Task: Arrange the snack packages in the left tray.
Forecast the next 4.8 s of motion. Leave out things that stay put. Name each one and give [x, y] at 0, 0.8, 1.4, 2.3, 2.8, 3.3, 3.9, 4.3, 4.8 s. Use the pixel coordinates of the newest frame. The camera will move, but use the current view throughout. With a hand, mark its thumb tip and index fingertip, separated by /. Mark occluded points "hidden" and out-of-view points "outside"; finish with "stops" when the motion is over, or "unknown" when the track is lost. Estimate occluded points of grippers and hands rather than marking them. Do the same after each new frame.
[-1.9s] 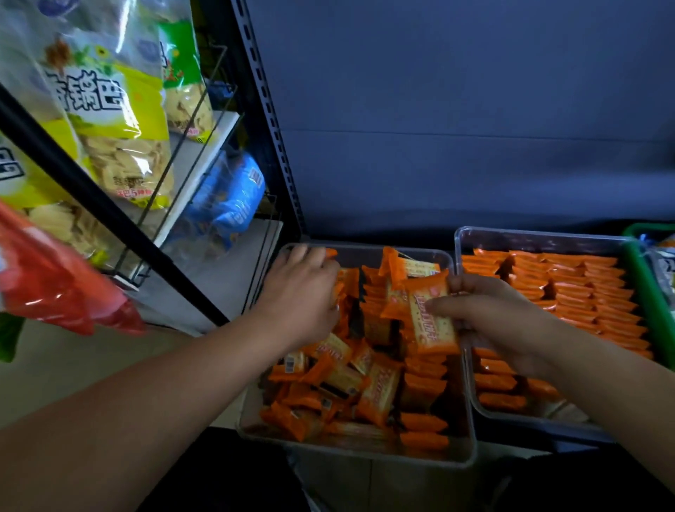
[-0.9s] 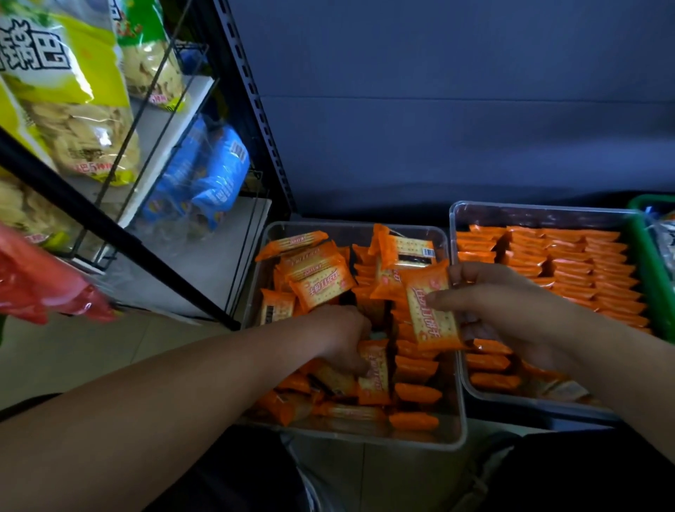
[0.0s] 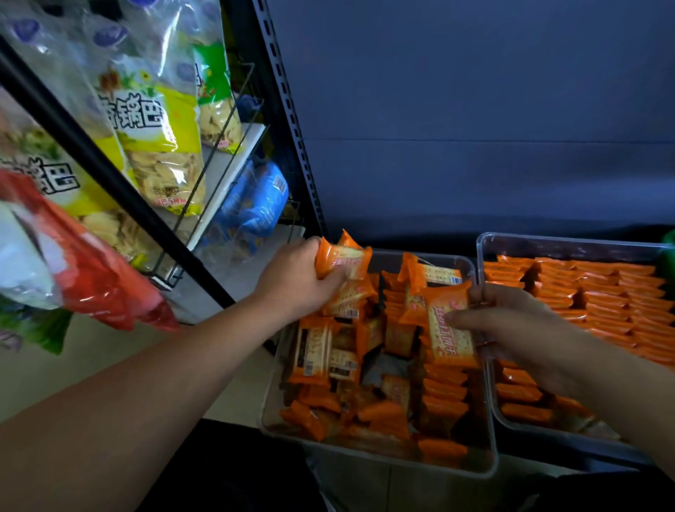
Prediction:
orange cracker packet: [450, 326] [422, 330] [427, 328] [381, 354] [382, 360] [393, 336] hidden hidden hidden
orange cracker packets: [343, 259] [325, 256] stops
orange cracker packet: hidden [359, 313] [362, 323] [334, 318] [336, 319] [344, 322] [412, 329] [449, 321] [449, 332]
left hand: [351, 269]/[326, 258] [355, 307]/[359, 296] [362, 314]/[355, 314] [319, 322]/[324, 310] [323, 321]/[328, 310] [331, 326]/[335, 315] [388, 334]/[400, 326] [423, 324]/[432, 310] [393, 356]/[389, 337]
right hand: [447, 322]/[443, 309] [423, 329]/[422, 315] [435, 320]/[437, 301] [383, 347]/[375, 325] [381, 363]/[378, 334] [393, 337]/[384, 300] [441, 335]/[418, 287] [467, 324]/[456, 274] [457, 323]/[461, 304]

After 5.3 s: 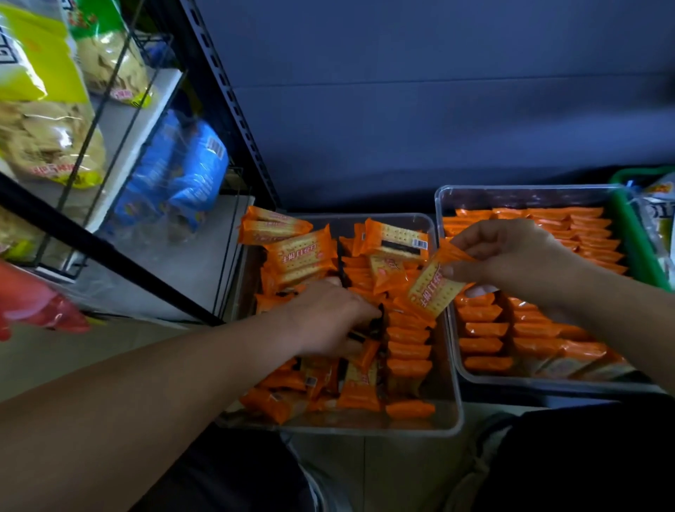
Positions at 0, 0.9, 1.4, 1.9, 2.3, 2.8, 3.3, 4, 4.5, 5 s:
orange cracker packet: [435, 283] [411, 298] [376, 297] [355, 289] [353, 288] [356, 311] hidden hidden hidden hidden
orange cracker packet: [364, 346] [318, 296] [287, 284] [328, 318] [347, 312] [355, 329] stops
orange cracker packet: hidden [311, 324] [311, 324] [311, 324] [311, 324] [313, 326] [342, 299] [441, 321] [433, 329] [400, 297]
orange cracker packet: [360, 386] [360, 386] [360, 386] [360, 386] [360, 386] [360, 386] [360, 386] [361, 387] [368, 385] [328, 317]
left hand: [361, 345]/[374, 325] [318, 313]/[321, 268] [279, 296]/[285, 254] [328, 306]/[321, 264] [272, 287]/[282, 274] [316, 319]/[316, 310] [325, 268]/[334, 263] [383, 379]/[371, 365] [381, 386]/[379, 359] [324, 315]/[321, 285]
right hand: [443, 273]/[447, 256] [419, 284]/[421, 262] [393, 281]/[387, 263] [345, 259]/[336, 270] [349, 316]/[342, 289] [355, 337]/[352, 291] [359, 303]/[351, 265] [432, 312]/[430, 306] [425, 320]/[424, 314] [414, 309]/[394, 274]

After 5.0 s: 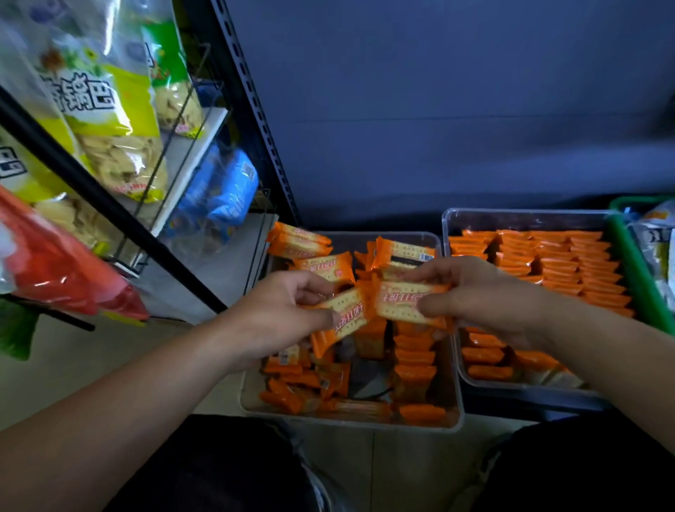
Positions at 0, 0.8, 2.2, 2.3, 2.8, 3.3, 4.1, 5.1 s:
orange cracker packet: [406, 302] [409, 284] [372, 299] [366, 313] [365, 341] [371, 340] [371, 340] hidden
orange cracker packet: [343, 317] [354, 308] [363, 334] [366, 339] [368, 359] [369, 359] [371, 364] hidden
orange cracker packet: [356, 410] [356, 410] [356, 410] [356, 410] [356, 410] [370, 406] [341, 370] [355, 359]
left hand: [340, 315]/[338, 289] [355, 306]/[355, 263] [356, 292]/[354, 277] [334, 309]/[341, 296] [337, 375]/[344, 374] [372, 397]/[357, 404] [332, 364]/[341, 338] [353, 350]/[351, 334]
right hand: [419, 313]/[402, 282] [427, 272]/[412, 259] [363, 320]/[363, 298] [364, 340]/[362, 311] [364, 365]/[362, 318] [377, 357]/[370, 318] [407, 410]/[404, 363] [397, 368]/[389, 335]

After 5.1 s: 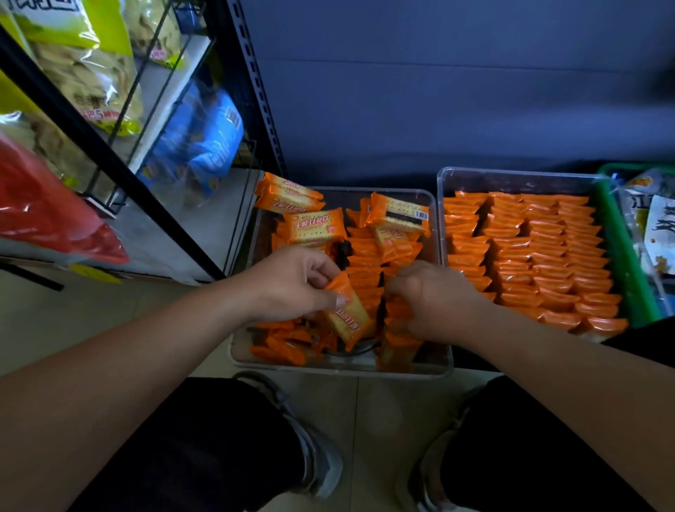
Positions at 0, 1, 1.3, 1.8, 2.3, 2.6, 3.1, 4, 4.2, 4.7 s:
orange cracker packets: [288, 197] [288, 197] [288, 197] [288, 197] [288, 197] [288, 197] [288, 197] [319, 226] stops
orange cracker packet: [348, 311] [361, 331] [361, 331] [361, 331] hidden hidden hidden hidden hidden hidden
orange cracker packet: hidden [291, 281] [292, 280] [345, 280] [365, 334] [362, 346] [360, 344] [360, 338] stops
orange cracker packet: [315, 226] [315, 226] [315, 226] [315, 226] [315, 226] [315, 226] [315, 226] [332, 248] [333, 257] hidden
orange cracker packet: [399, 214] [399, 214] [399, 214] [399, 214] [399, 214] [399, 214] [399, 214] [385, 208] [390, 210] [389, 213]
left hand: [347, 302]/[345, 287] [305, 285]/[284, 257] [297, 281]/[291, 253] [328, 263]/[335, 246] [305, 337]/[300, 343] [308, 340]/[292, 348] [314, 331]/[302, 333] [329, 253]/[306, 199] [331, 268]/[318, 207] [322, 243]/[310, 208]
right hand: [388, 322]/[381, 290] [368, 300]/[367, 287] [356, 287]/[356, 281] [350, 259]/[347, 232] [367, 330]/[368, 316] [364, 338]/[366, 325] [362, 334]/[359, 310] [369, 210]/[369, 198] [379, 223]/[375, 188] [383, 232]/[379, 192]

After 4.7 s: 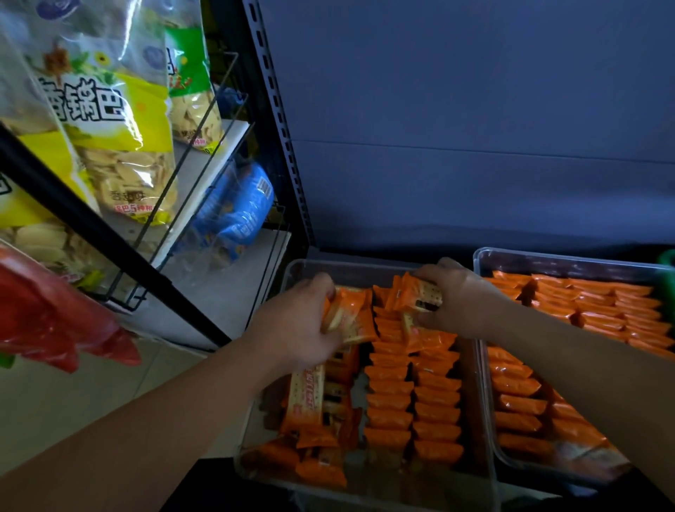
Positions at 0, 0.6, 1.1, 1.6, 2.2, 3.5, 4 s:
orange cracker packets: [347, 315] [421, 405] [421, 405] [421, 405] hidden hidden hidden
orange cracker packet: hidden hidden [350, 345] [343, 378] [417, 357] [397, 365] [397, 365]
orange cracker packet: [420, 295] [420, 289] [419, 286] [416, 287] [429, 309] [418, 308] [418, 308]
left hand: [346, 333]/[335, 292] [375, 336]/[368, 339] [359, 331]/[339, 310] [345, 394]/[337, 324] [428, 384]/[392, 332] [350, 363]/[347, 316] [340, 393]/[348, 350]
right hand: [413, 319]/[409, 273] [405, 310]/[416, 278] [404, 306]/[414, 268] [400, 305]/[407, 266] [413, 292]/[417, 274] [409, 344]/[391, 297] [405, 344]/[389, 294]

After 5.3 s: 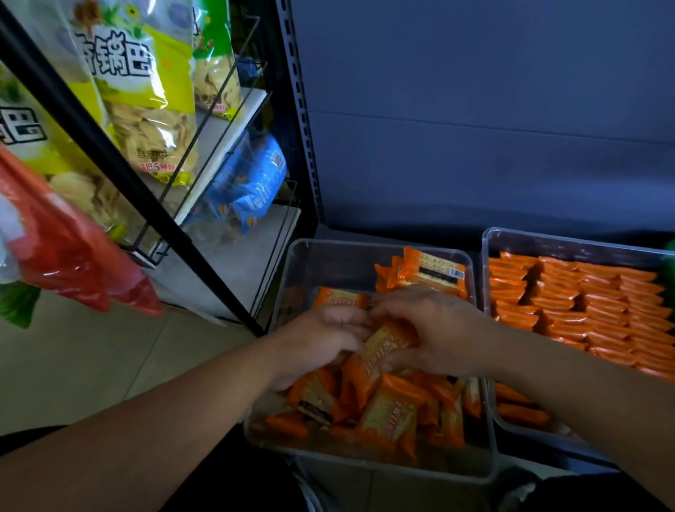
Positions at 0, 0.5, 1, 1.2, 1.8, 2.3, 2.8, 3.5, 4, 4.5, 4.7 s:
orange cracker packet: [435, 271] [435, 271] [435, 271] [435, 271] [435, 271] [435, 271] [435, 271] [422, 262] [421, 269] [368, 263] [391, 269]
orange cracker packet: [380, 354] [420, 275] [422, 258] [421, 254] [395, 266] [352, 258] [364, 262] [361, 269] [361, 269] hidden hidden
orange cracker packet: [341, 301] [355, 303] [349, 277] [345, 287] [381, 261] [352, 274] [363, 285] [360, 293] [360, 293] hidden hidden
orange cracker packet: hidden [313, 335] [313, 335] [313, 335] [313, 335] [313, 335] [313, 335] [339, 333] [332, 333] [340, 298] [341, 277]
left hand: [365, 351]/[387, 334] [349, 303]/[343, 296] [356, 278]/[344, 270] [340, 290]/[354, 247] [385, 246]/[375, 185] [349, 287]/[355, 261] [360, 288]/[354, 258] [334, 351]/[336, 339] [325, 350]/[317, 342] [337, 300]/[336, 273] [338, 281]/[331, 264]
right hand: [379, 365]/[362, 313] [417, 295]/[414, 274] [422, 266]/[415, 250] [426, 264]/[423, 239] [386, 268]/[379, 255] [423, 245]/[417, 250] [436, 255]/[432, 263] [416, 287]/[414, 283] [398, 294]/[394, 289] [376, 275]/[366, 260] [395, 263]/[389, 254]

